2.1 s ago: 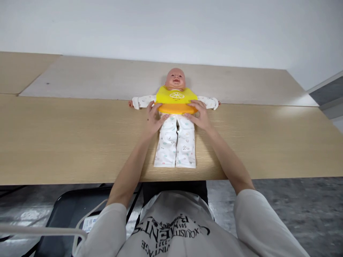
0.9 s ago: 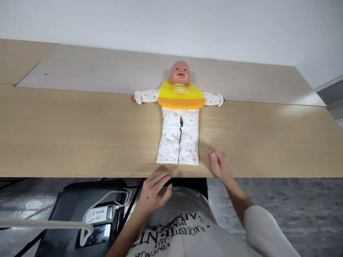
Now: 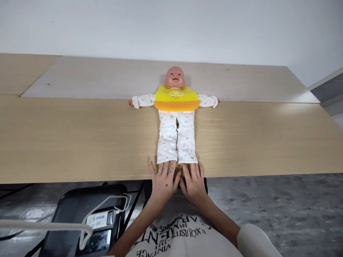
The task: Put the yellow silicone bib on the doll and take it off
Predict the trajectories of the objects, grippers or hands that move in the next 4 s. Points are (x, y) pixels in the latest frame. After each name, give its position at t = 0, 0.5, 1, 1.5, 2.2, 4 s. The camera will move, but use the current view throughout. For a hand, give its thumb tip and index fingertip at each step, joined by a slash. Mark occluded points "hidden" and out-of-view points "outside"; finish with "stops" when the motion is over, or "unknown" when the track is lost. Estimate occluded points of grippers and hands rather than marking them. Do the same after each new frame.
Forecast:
left hand: (179, 172)/(176, 161) (183, 171)/(180, 160) (182, 168)/(177, 162) (180, 173)/(177, 162) (175, 165)/(178, 158) (162, 81)/(164, 86)
right hand: (181, 177)/(181, 164) (181, 177)/(182, 163) (185, 178)/(185, 164) (181, 174)/(176, 170) (172, 166)/(171, 164) (185, 86)/(185, 88)

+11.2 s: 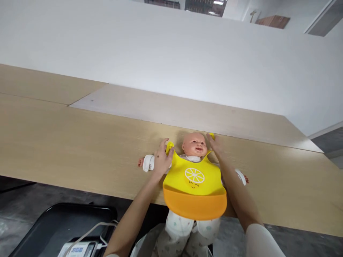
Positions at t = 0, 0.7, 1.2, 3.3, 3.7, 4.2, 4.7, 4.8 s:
yellow silicone bib with orange pocket: (194, 186) (230, 182) (271, 181) (274, 182) stops
baby doll in white pajamas: (193, 200) (193, 200) (193, 200) (195, 138) (192, 132) (190, 134) stops
left hand: (172, 148)/(169, 139) (177, 156)/(179, 151) (172, 179)/(171, 181) (187, 134)/(180, 127) (185, 129)/(177, 123) stops
right hand: (207, 134)/(209, 141) (254, 155)/(256, 159) (293, 168)/(296, 173) (201, 120)/(200, 113) (197, 118)/(196, 112) (195, 121)/(194, 116) stops

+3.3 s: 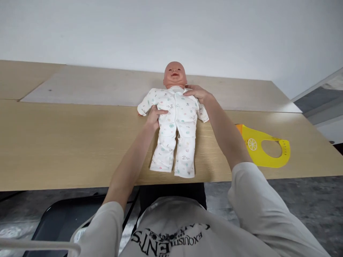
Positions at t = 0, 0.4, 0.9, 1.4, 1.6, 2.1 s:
baby doll in white pajamas: (176, 116) (174, 110) (173, 113) (171, 114) (171, 114) (166, 114)
right hand: (183, 96)/(183, 88) (180, 94)/(178, 88) (178, 98)/(178, 93) (179, 100)/(178, 95) (179, 100)/(178, 95) (170, 120)/(171, 117)

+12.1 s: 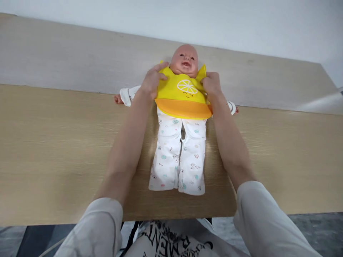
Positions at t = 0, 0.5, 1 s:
left hand: (169, 80)/(168, 62) (165, 65)/(168, 68) (166, 55)/(168, 61)
right hand: (197, 78)/(199, 80) (196, 75)/(197, 78) (201, 70)/(198, 72)

